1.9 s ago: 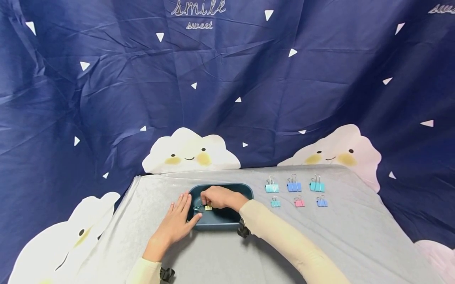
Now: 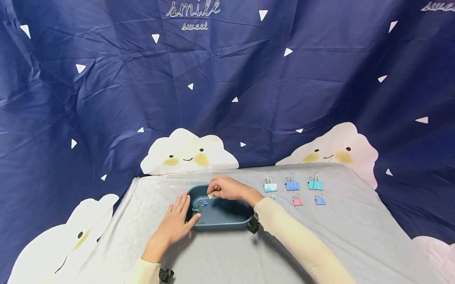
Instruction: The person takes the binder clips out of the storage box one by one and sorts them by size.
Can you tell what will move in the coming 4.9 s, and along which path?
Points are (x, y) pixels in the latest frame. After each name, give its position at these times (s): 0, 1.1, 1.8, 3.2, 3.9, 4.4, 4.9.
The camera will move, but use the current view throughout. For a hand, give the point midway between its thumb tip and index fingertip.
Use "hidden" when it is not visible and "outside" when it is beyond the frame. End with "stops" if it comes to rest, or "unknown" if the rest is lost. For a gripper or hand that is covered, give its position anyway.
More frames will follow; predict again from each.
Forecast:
small yellow binder clip: (210, 196) (230, 188) (243, 187) (272, 203) (277, 218) (279, 222) (279, 222)
right hand: (215, 195) (234, 186) (249, 185) (278, 202) (285, 215) (286, 218) (285, 219)

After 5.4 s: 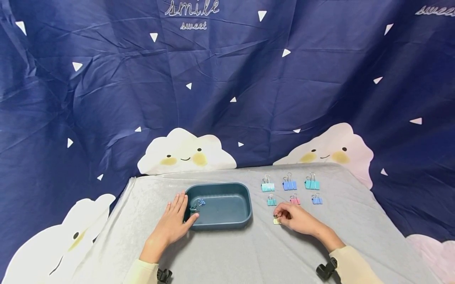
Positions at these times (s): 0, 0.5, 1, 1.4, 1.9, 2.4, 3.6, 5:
right hand: (282, 218) (283, 215) (275, 205) (258, 196) (240, 191) (223, 188) (204, 200) (210, 207)

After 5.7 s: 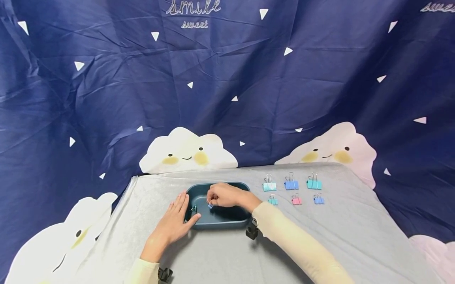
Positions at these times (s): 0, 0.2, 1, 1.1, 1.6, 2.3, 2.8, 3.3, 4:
small blue binder clip: (210, 206) (213, 204) (226, 198) (229, 197) (244, 195) (268, 195) (284, 199) (296, 209) (304, 221)
right hand: (215, 204) (217, 202) (231, 195) (233, 195) (249, 192) (273, 194) (290, 199) (303, 208) (310, 219)

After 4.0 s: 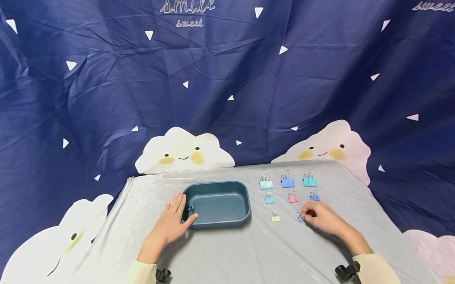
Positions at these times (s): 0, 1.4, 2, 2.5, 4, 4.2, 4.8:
right hand: (306, 216) (307, 210) (292, 200) (267, 195) (213, 191) (208, 195) (200, 216)

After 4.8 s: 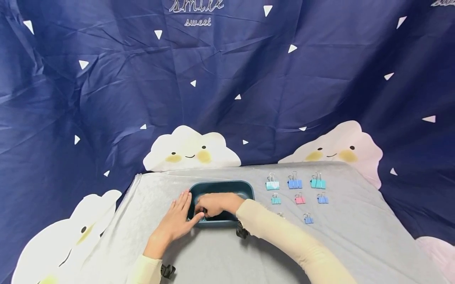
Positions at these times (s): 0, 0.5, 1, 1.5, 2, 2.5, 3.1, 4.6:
small teal binder clip: hidden hidden hidden (207, 212) (213, 206) (220, 200) (233, 192) (272, 191)
right hand: (206, 215) (209, 216) (209, 215) (213, 211) (217, 204) (226, 197) (238, 190) (278, 190)

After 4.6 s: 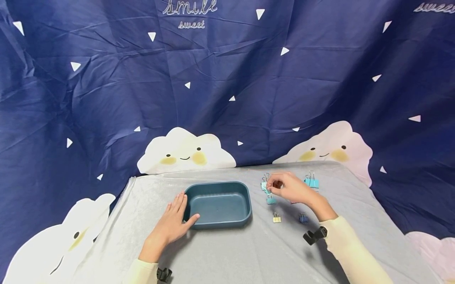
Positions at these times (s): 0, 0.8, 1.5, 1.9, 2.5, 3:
small teal binder clip: (267, 191) (294, 194) (313, 200) (323, 209) (332, 221) (330, 222)
right hand: (273, 189) (302, 193) (319, 199) (329, 207) (338, 218) (336, 219)

